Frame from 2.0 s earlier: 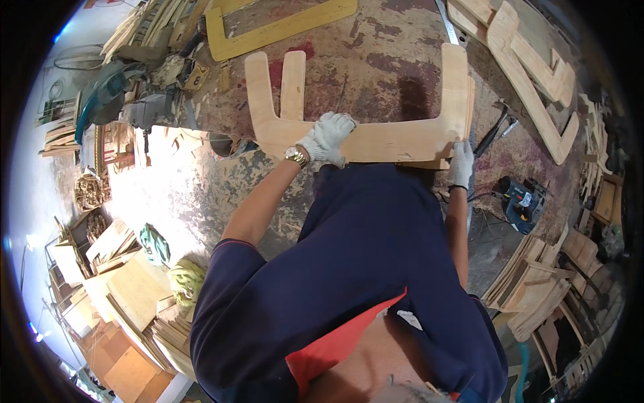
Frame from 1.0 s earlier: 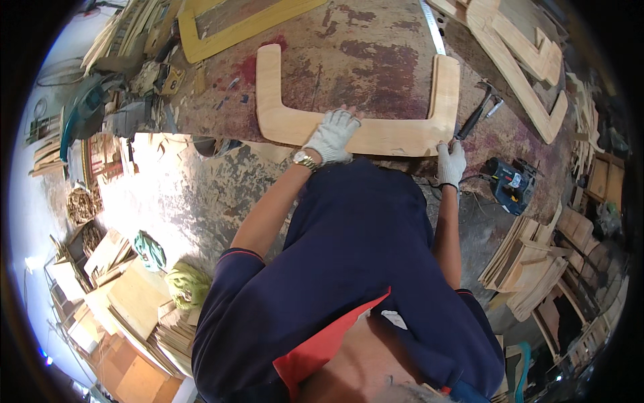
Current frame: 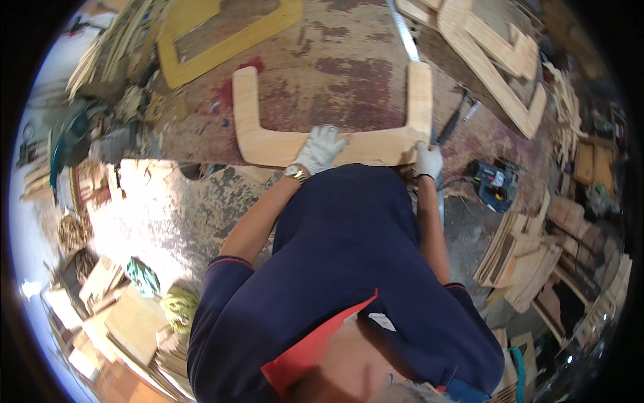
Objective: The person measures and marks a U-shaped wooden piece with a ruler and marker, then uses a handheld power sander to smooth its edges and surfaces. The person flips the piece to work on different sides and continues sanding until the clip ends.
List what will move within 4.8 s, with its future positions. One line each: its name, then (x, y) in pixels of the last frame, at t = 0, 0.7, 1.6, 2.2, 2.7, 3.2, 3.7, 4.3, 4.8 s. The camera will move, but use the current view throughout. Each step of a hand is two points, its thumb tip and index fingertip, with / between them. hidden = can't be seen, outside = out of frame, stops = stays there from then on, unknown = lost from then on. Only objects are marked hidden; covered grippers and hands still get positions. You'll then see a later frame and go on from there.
U-shaped wooden piece: (350, 148) (340, 82) (319, 143) (326, 147) (332, 148) (335, 147) (336, 147) (328, 148) (328, 149)
left hand: (339, 154)/(348, 134) (310, 122)/(315, 99) (289, 156)/(288, 152) (308, 160)/(313, 164) (260, 165)/(244, 146) (258, 164)/(242, 145) (254, 165)/(239, 147) (251, 166)/(240, 151) (247, 152)/(234, 139)
right hand: (416, 143)/(422, 148) (449, 78)/(418, 69) (420, 113)/(412, 117) (431, 124)/(422, 126) (421, 127)/(426, 124) stops

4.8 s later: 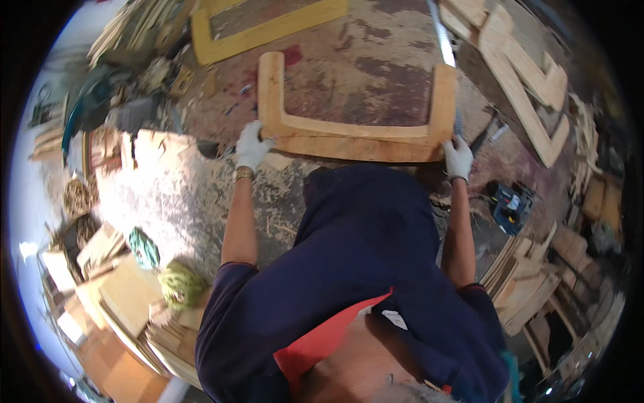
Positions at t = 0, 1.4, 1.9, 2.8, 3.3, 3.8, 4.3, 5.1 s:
U-shaped wooden piece: (355, 148) (353, 150) (353, 151) (357, 150) (354, 143) (372, 142) (386, 139) (417, 130)
white marker pen: (499, 132) (499, 132) (499, 132) (499, 132) (499, 132) (499, 132) (481, 151) (447, 184)
left hand: (273, 139)/(261, 124) (284, 66)/(270, 56) (284, 64)/(272, 53) (321, 66)/(308, 46) (428, 147)/(434, 136) (422, 142)/(425, 133) (420, 140)/(420, 131) (416, 137)/(416, 126)
right hand: (445, 143)/(448, 138) (433, 75)/(448, 64) (434, 73)/(448, 64) (568, 148)/(584, 146) unknown

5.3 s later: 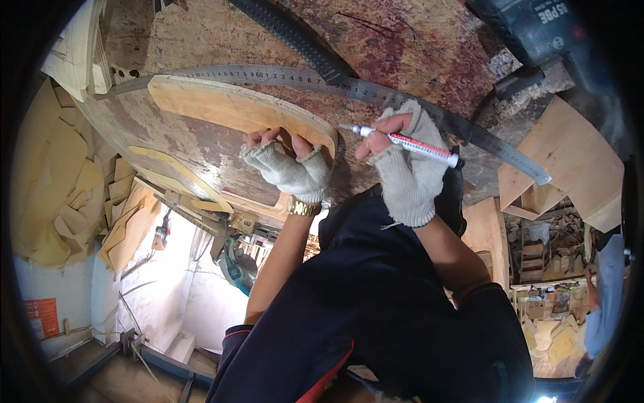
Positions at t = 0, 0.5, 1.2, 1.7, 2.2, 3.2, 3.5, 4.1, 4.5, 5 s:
U-shaped wooden piece: (282, 123) (278, 122) (276, 122) (276, 121) (275, 118) (296, 218) (299, 222) stops
white marker pen: (402, 143) (380, 133) (372, 132) (372, 133) (385, 124) (235, 262) (263, 234) (276, 218) stops
left hand: (295, 134)/(271, 126) (297, 136)/(278, 133) (301, 136)/(279, 133) (303, 137)/(280, 133) (304, 134)/(285, 129) (297, 206)/(300, 211) (290, 204)/(299, 201) stops
right hand: (378, 128)/(376, 129) (340, 114)/(352, 126) (334, 115)/(345, 124) (334, 119)/(345, 126) (360, 107)/(364, 121) (236, 257)/(235, 249) (268, 229)/(267, 224) (285, 212)/(279, 209) stops

